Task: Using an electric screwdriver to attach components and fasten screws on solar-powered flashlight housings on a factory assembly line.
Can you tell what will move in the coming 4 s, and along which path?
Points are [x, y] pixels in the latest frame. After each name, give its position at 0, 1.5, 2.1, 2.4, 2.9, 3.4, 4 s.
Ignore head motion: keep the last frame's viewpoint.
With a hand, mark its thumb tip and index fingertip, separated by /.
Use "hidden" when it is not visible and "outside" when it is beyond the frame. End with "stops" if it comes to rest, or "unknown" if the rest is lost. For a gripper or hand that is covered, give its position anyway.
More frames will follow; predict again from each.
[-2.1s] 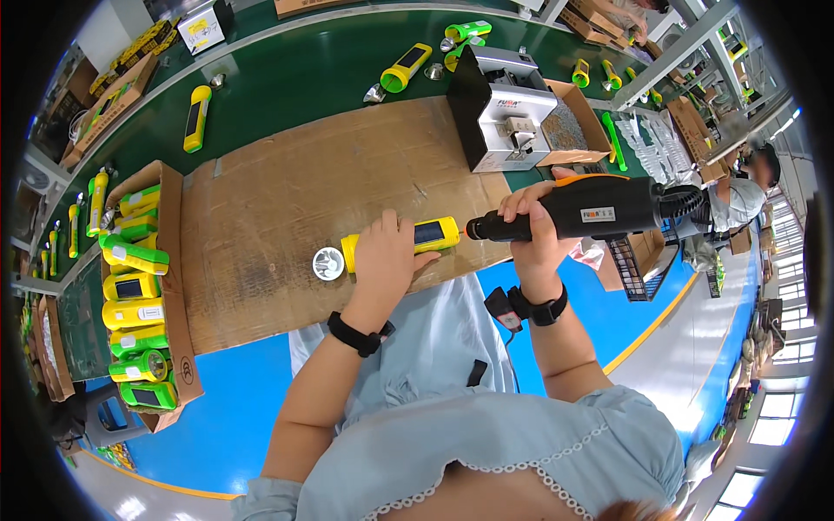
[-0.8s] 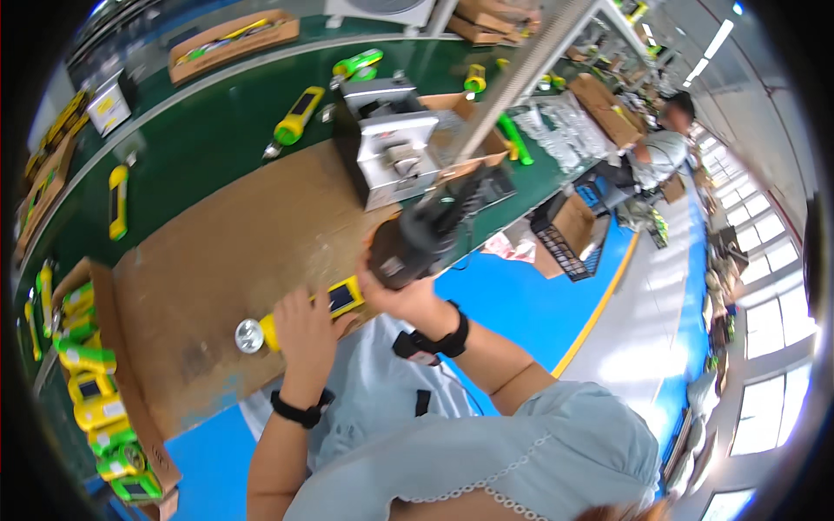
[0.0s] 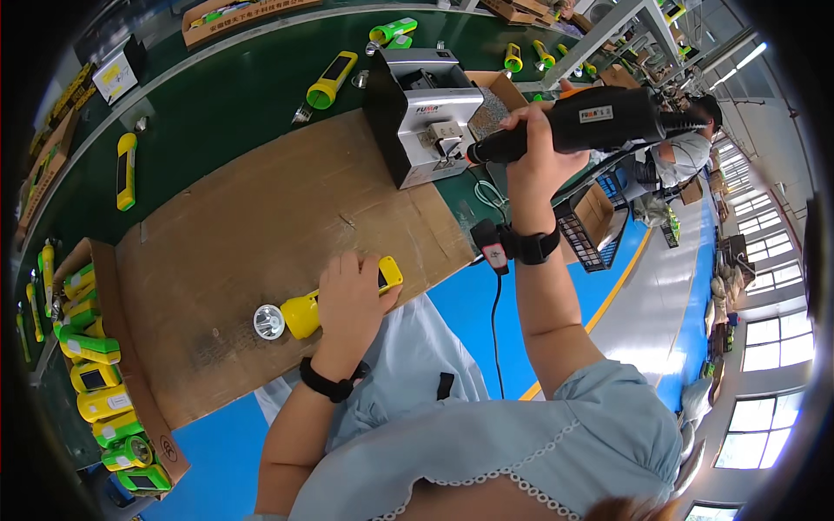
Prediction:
black electric screwdriver: [580, 124] [456, 192] [571, 143] [538, 83] [512, 188] [437, 250] [399, 253]
left hand: [391, 287]/[376, 260] [396, 284]/[378, 261] [397, 285]/[382, 258] [396, 283]/[382, 256] [333, 321]/[312, 290] [344, 311]/[323, 284] [343, 308]/[323, 285]
right hand: [530, 112]/[556, 83] [399, 225]/[406, 184] [518, 127]/[547, 90] [492, 84]/[512, 60] [453, 204]/[464, 131] [355, 280]/[362, 208] [335, 291]/[335, 239]

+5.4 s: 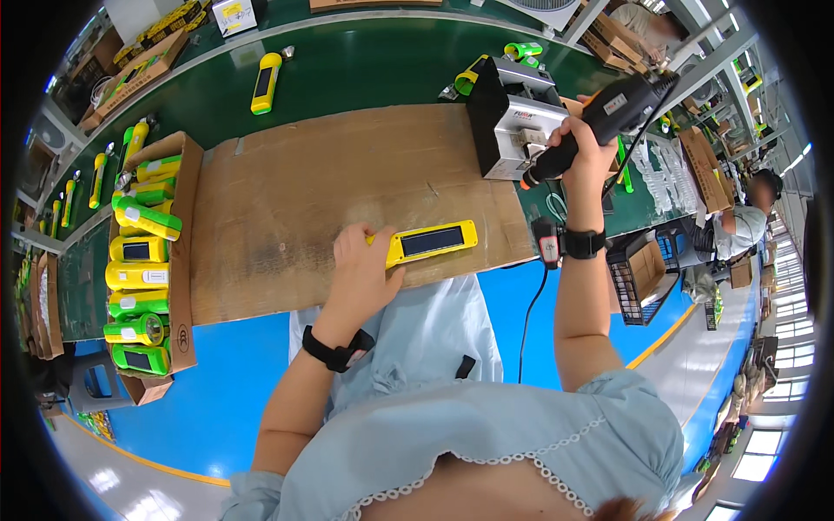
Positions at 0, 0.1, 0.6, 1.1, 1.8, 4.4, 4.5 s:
black electric screwdriver: [602, 117] [596, 146] [508, 171] [444, 142] [603, 193] [565, 223] [565, 224]
yellow solar flashlight with green underside: [414, 245] [416, 244] [415, 243] [411, 244] [419, 253] [400, 54] [400, 54]
yellow solar flashlight with green trim: [266, 83] [266, 83] [266, 83] [266, 83] [266, 83] [161, 165] [160, 165]
left hand: [393, 268]/[393, 231] [402, 264]/[394, 230] [407, 263]/[396, 228] [406, 259]/[392, 229] [400, 281]/[395, 241] [212, 194]/[174, 166] [211, 195]/[175, 166]
right hand: [569, 119]/[576, 98] [557, 142]/[568, 113] [448, 184]/[467, 136] [392, 184]/[397, 149] [552, 189]/[570, 150] [522, 222]/[544, 195] [523, 222]/[544, 195]

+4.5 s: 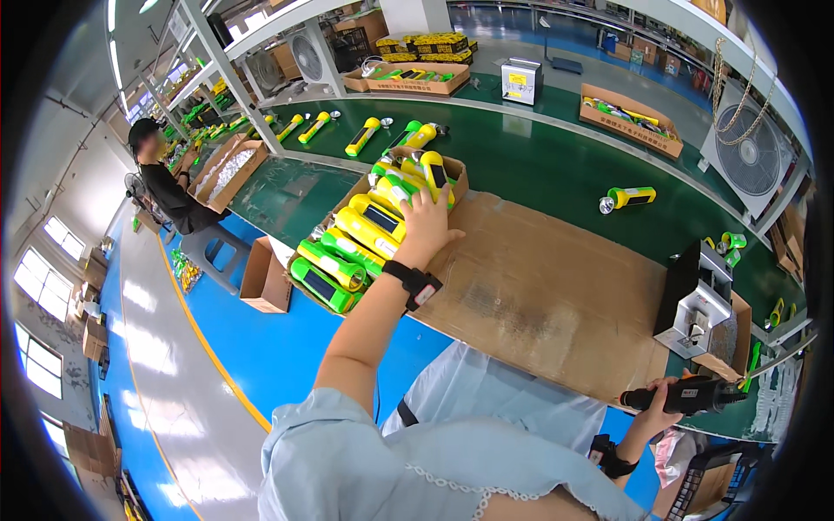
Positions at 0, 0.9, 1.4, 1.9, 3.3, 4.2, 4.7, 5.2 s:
black electric screwdriver: [685, 396] [673, 358] [657, 348] [704, 381] [725, 382] [714, 370] [699, 352] [758, 330]
green and yellow solar flashlight: [420, 137] [420, 137] [430, 121] [546, 131] [612, 348] [611, 349] [600, 340] [585, 324]
green and yellow solar flashlight: [364, 135] [367, 131] [408, 110] [506, 155] [514, 285] stops
left hand: [459, 225]/[445, 185] [402, 143]/[389, 137] [401, 141]/[397, 128] [482, 176]/[493, 150] [620, 384]/[633, 357] [642, 346]/[634, 342] [630, 336]/[618, 331] [592, 339]/[596, 322]
right hand: [661, 381]/[684, 368] [653, 360]/[673, 337] [628, 357]/[659, 329] [680, 354]/[706, 345] [701, 369]/[726, 342] [690, 351]/[712, 339] [673, 341]/[694, 329] [747, 314]/[763, 304]

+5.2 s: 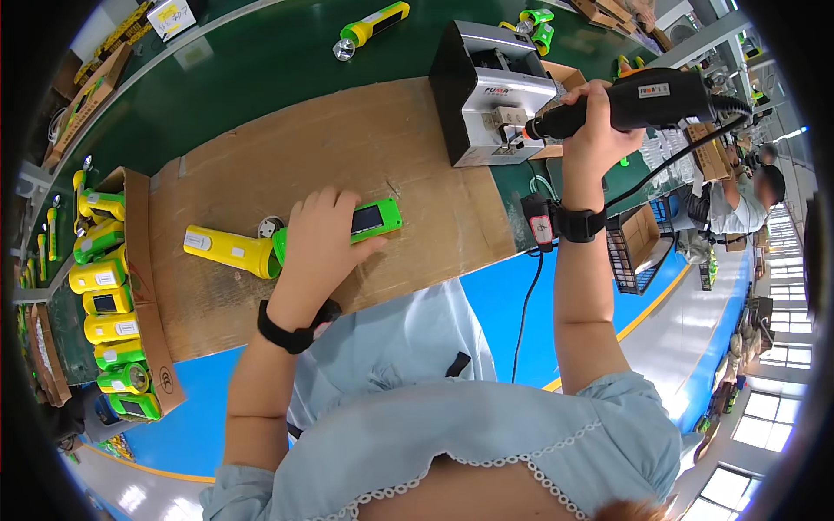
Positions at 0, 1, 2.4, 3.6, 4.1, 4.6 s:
black electric screwdriver: [628, 103] [557, 151] [573, 188] [472, 199] [643, 126] [602, 88]
green and yellow solar flashlight: [339, 229] [373, 241] [387, 235] [381, 244] [399, 229] [405, 236]
left hand: [370, 228]/[359, 207] [411, 248]/[404, 216] [397, 246]/[383, 211] [402, 245]/[392, 216] [384, 242]/[372, 209] [389, 247]/[375, 216]
right hand: [595, 85]/[618, 66] [484, 164]/[507, 115] [497, 182]/[527, 115] [394, 220]/[412, 184] [599, 100]/[629, 82] [554, 92]/[568, 67]

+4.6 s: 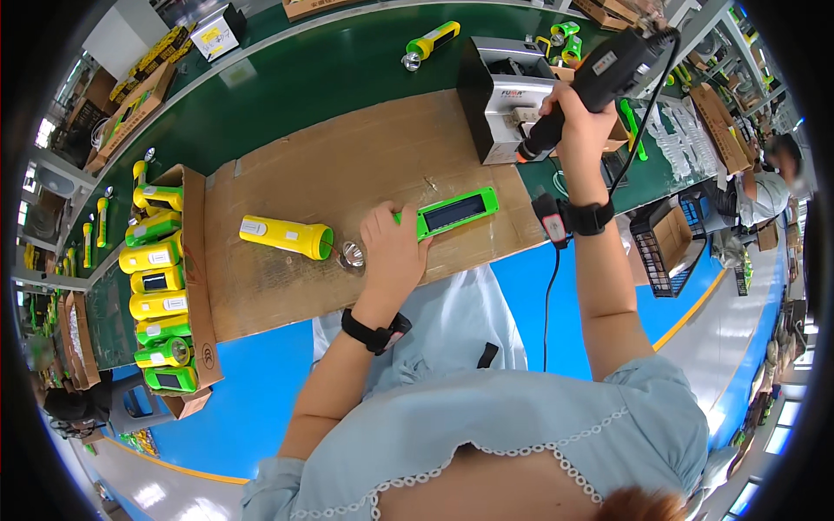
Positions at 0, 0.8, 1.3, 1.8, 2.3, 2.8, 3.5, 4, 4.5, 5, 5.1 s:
black electric screwdriver: [597, 81] [470, 124] [540, 142] [629, 151] [631, 108] [611, 117] [591, 175] [557, 173] [633, 97] [605, 124] [598, 146]
green and yellow solar flashlight: [440, 216] [411, 225] [406, 205] [400, 43] stops
green and yellow solar flashlight: [287, 236] [287, 236] [287, 236] [287, 236] [346, 217] [367, 203] [426, 221] [427, 221] [427, 223] stops
left hand: [428, 238]/[415, 208] [426, 237]/[414, 202] [414, 244]/[394, 214] [370, 175]/[364, 148] [337, 242]/[330, 210] [338, 208]/[359, 179] [442, 235]/[423, 217] [449, 242]/[426, 217] [441, 242]/[422, 213] stops
right hand: [557, 89]/[567, 67] [423, 158]/[429, 118] [474, 155]/[493, 107] [584, 129]/[609, 109] [588, 88]/[608, 73] [566, 119]/[574, 88] [530, 181]/[550, 138] [502, 185]/[521, 156] [592, 84]/[619, 62] [555, 129]/[567, 86] [544, 149]/[559, 102]

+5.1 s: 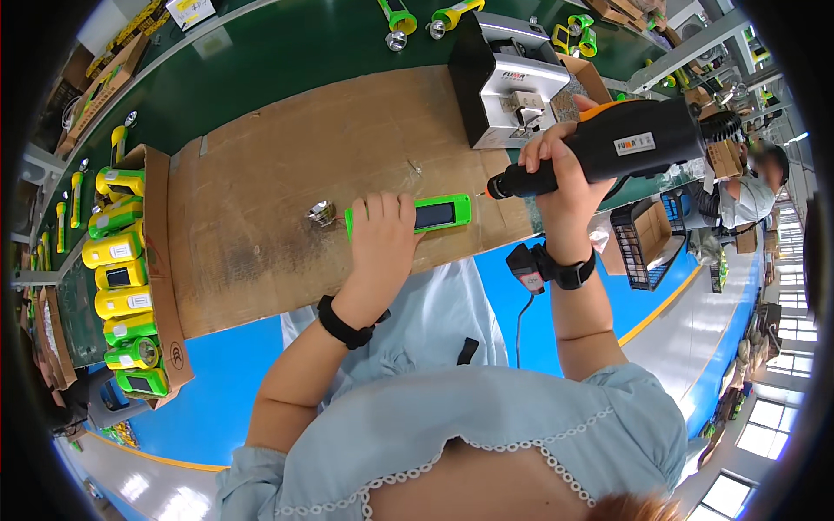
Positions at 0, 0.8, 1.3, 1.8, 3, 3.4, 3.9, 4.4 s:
black electric screwdriver: [610, 146] [536, 126] [617, 81] [601, 59] [489, 174] [466, 156] [631, 90] [590, 83]
green and yellow solar flashlight: [409, 216] [409, 209] [405, 213] [401, 214] [389, 216] [389, 217] [401, 213] [402, 214]
left hand: [418, 231]/[404, 200] [424, 229]/[408, 199] [405, 229]/[396, 195] [390, 233]/[378, 204] [398, 230]/[388, 202] [399, 229]/[387, 204] [394, 232]/[381, 201] [393, 232]/[381, 201]
right hand: [551, 143]/[570, 92] [484, 145]/[497, 111] [587, 73]/[609, 53] [566, 68]/[574, 42] [414, 186]/[440, 133] [393, 186]/[405, 147] [592, 72]/[614, 65] [554, 91]/[562, 64]

